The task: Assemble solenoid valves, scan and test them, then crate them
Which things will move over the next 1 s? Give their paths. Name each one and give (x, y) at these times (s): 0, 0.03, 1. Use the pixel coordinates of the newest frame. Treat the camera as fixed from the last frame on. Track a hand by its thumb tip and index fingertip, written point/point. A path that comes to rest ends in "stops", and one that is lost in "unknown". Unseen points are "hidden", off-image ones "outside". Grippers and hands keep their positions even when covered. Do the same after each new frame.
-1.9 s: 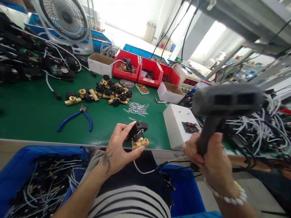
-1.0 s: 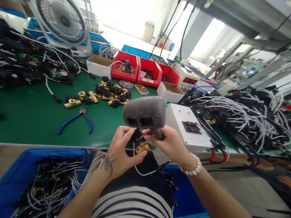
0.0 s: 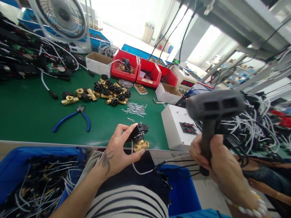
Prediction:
dark gray rubber mallet: (211, 116) (217, 113) (177, 126)
right hand: (203, 134)/(191, 155) (207, 133)/(192, 154) (185, 138)/(188, 158)

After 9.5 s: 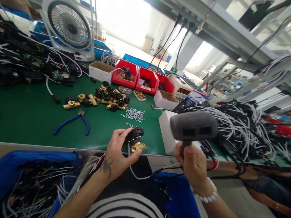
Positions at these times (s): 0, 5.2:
dark gray rubber mallet: (190, 136) (212, 114)
right hand: (175, 144)/(174, 157) (203, 159)/(180, 130)

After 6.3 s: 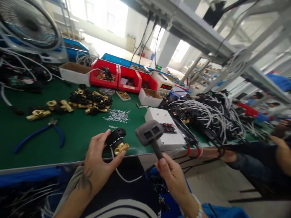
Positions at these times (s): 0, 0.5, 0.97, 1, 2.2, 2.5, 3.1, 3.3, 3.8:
dark gray rubber mallet: (152, 140) (158, 131) (133, 142) (133, 142) (111, 132) (114, 129) (166, 128) (139, 140) (168, 123)
left hand: (121, 149)/(109, 131) (121, 150)/(111, 132) (120, 149)/(110, 133) (120, 149)/(110, 133) (118, 149)/(113, 141) stops
right hand: (159, 158)/(158, 170) (157, 149)/(159, 159) (149, 152)/(158, 163) (150, 152)/(159, 162) (118, 155)/(114, 137) (123, 150)/(120, 140) (159, 146)/(160, 157) (150, 151)/(158, 162) (157, 144)/(161, 157)

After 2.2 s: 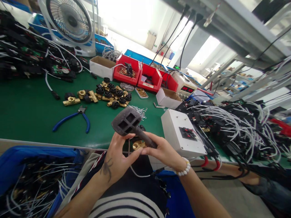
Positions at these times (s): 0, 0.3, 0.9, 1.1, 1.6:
dark gray rubber mallet: (133, 127) (137, 125) (194, 133) (159, 140) (196, 128)
right hand: (139, 151)/(135, 133) (147, 148)/(141, 136) (183, 151)/(181, 162) (172, 154)/(178, 166) (181, 148)/(181, 162)

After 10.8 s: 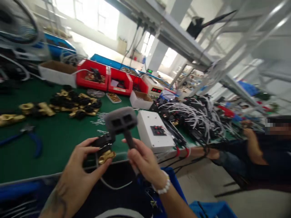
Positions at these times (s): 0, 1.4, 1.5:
dark gray rubber mallet: (126, 130) (147, 131) (137, 135)
right hand: (124, 150)/(118, 144) (142, 148)/(145, 160) (140, 149)/(145, 161)

